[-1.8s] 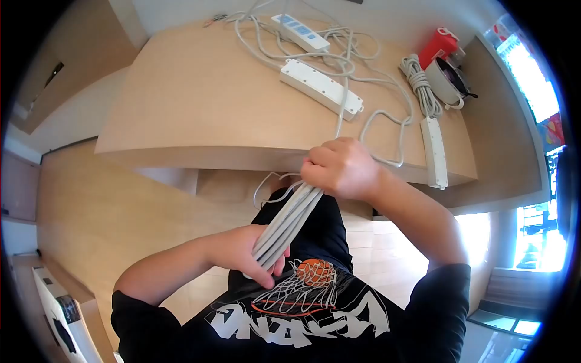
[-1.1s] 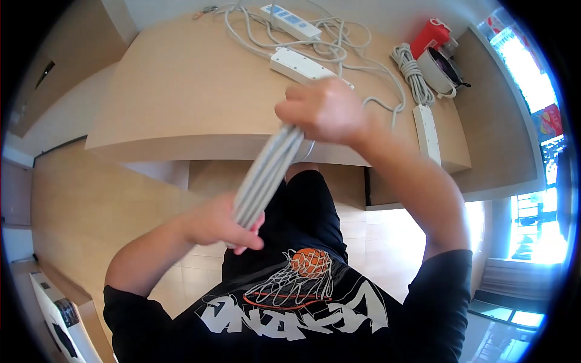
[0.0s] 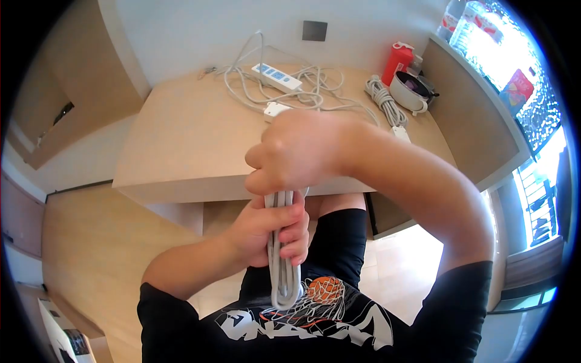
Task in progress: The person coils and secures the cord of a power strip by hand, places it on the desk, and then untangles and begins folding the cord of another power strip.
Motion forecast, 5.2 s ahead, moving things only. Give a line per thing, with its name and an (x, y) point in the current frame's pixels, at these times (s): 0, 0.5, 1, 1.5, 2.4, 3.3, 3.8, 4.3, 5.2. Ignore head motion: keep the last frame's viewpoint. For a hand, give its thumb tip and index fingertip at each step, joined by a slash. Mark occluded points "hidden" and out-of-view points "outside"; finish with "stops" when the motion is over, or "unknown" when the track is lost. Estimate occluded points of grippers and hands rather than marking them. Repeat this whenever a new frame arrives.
light gray power strip cord: (283, 231) (261, 206) (267, 186) (259, 195) (274, 202) (282, 185) (289, 188) (296, 182) (285, 178)
left hand: (300, 201)/(294, 211) (270, 188)/(266, 199) (281, 178)/(278, 171) (266, 179)/(270, 170) (285, 189)/(282, 172) (294, 164)/(285, 153) (295, 153)/(297, 140) (303, 161)/(310, 131) (308, 167)/(299, 158)
right hand: (282, 175)/(272, 173) (304, 176)/(300, 195) (284, 187)/(284, 185) (280, 228)/(283, 199) (286, 239)/(280, 214) (279, 228)/(283, 217) (287, 233)/(289, 226) (294, 230)/(298, 222) (288, 225)/(288, 203)

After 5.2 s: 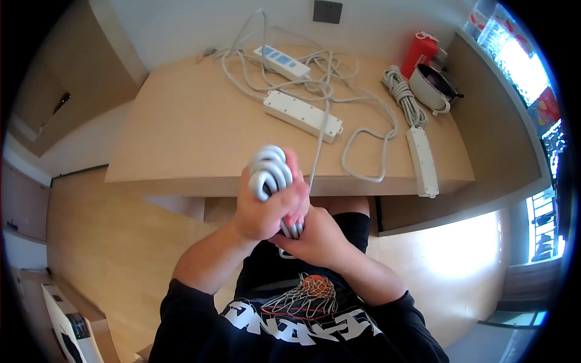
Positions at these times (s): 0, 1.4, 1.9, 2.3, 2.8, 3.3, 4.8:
light gray power strip cord: (277, 192) (306, 241) (335, 210) (318, 182) (284, 183) (224, 188) (266, 247)
left hand: (302, 190)/(293, 175) (318, 258)/(332, 221) (325, 244)/(336, 203) (329, 225)/(326, 192) (307, 209)/(302, 189) (248, 206)/(250, 206) (270, 285)/(275, 275)
right hand: (281, 241)/(283, 215) (276, 249)/(272, 217) (302, 210)/(332, 171) (284, 173)/(317, 145) (261, 212)/(294, 127) (269, 231)/(262, 234) (262, 209)/(263, 194)

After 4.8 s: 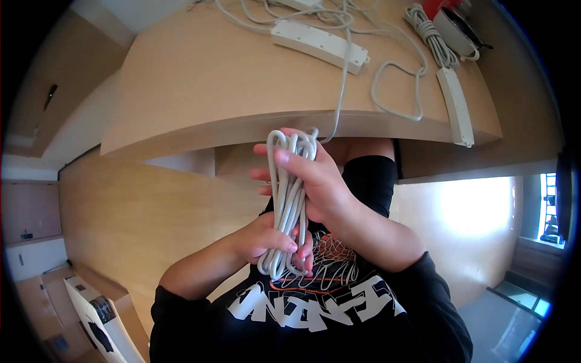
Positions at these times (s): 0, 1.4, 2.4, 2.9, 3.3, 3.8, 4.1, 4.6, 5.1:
light gray power strip cord: (287, 202) (291, 178) (292, 171) (300, 170) (254, 184) (253, 172) (249, 185) (273, 200) (278, 193)
left hand: (293, 250)/(299, 236) (290, 240)/(295, 226) (290, 236)/(295, 227) (308, 238)/(318, 181) (262, 237)/(260, 218) (289, 192)/(271, 184) (255, 238)/(255, 225) (290, 252)/(285, 236) (292, 244)/(281, 229)
right hand: (279, 153)/(278, 134) (275, 127)/(295, 105) (270, 124)/(292, 98) (278, 163)/(293, 124) (327, 110)/(331, 87) (298, 138)/(305, 129) (330, 142)/(326, 124) (295, 184)/(283, 143) (310, 163)/(295, 129)

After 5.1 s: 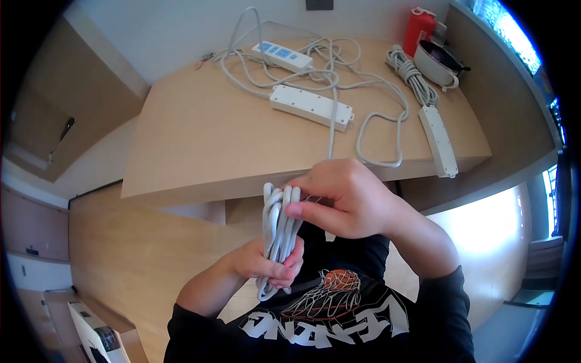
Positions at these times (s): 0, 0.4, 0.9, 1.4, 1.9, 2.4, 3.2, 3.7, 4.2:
light gray power strip cord: (279, 238) (267, 226) (278, 241) (282, 234) (283, 249) (289, 247) (289, 242) (287, 248) (295, 250)
left hand: (291, 275)/(283, 265) (296, 246)/(283, 242) (296, 283)/(306, 275) (304, 275)/(310, 246) (302, 286)/(300, 274) (325, 283)/(329, 270) (317, 270)/(310, 262) (318, 270)/(326, 248) (319, 282)/(323, 272)
right hand: (299, 216)/(288, 192) (320, 196)/(321, 213) (293, 267)/(285, 214) (295, 257)/(296, 197) (304, 257)/(303, 209) (305, 258)/(299, 214) (330, 194)/(311, 190) (302, 259)/(282, 203) (307, 258)/(286, 207)

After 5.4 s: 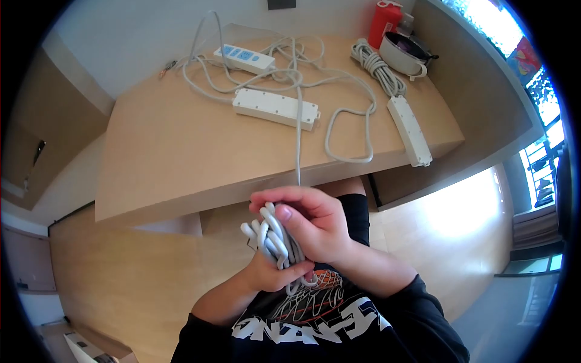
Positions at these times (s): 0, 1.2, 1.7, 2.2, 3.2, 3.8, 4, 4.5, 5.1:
light gray power strip cord: (277, 245) (287, 239) (310, 213) (308, 203) (313, 204) (283, 189) (242, 188) (226, 195) (272, 226)
left hand: (311, 268)/(309, 252) (318, 266)/(316, 240) (327, 253)/(324, 210) (317, 249)/(318, 226) (317, 255)/(313, 231) (292, 253)/(295, 234) (268, 246)/(267, 227) (242, 237)/(245, 226) (265, 283)/(281, 259)
right hand: (280, 212)/(263, 198) (296, 238)/(278, 182) (283, 218)/(297, 200) (282, 215)/(295, 152) (299, 163)/(314, 148) (313, 143)/(297, 117) (291, 250)/(277, 237) (280, 285)/(276, 279) (290, 264)/(295, 252)

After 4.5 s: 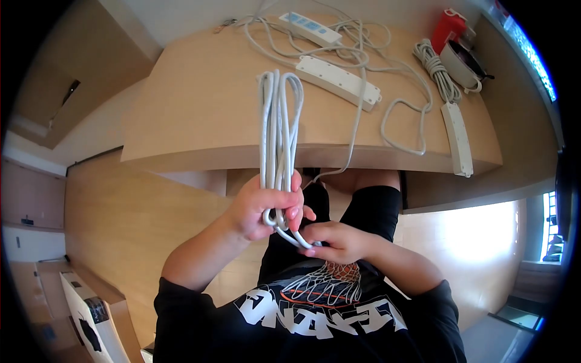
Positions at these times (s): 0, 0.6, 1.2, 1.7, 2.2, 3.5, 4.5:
light gray power strip cord: (279, 152) (317, 195) (317, 214) (315, 224) (326, 240) (319, 238) (305, 210)
left hand: (291, 197)/(295, 187) (297, 253)/(317, 231) (300, 266)/(317, 254) (295, 280)/(307, 276) (304, 295)/(313, 288) (327, 266)/(326, 254) (305, 219)/(320, 204)
right hand: (309, 259)/(306, 252) (327, 238)/(336, 226) (343, 174)/(328, 166) (338, 179)/(329, 174) (354, 198)/(352, 192) (334, 187)/(343, 155) (329, 236)/(323, 193)

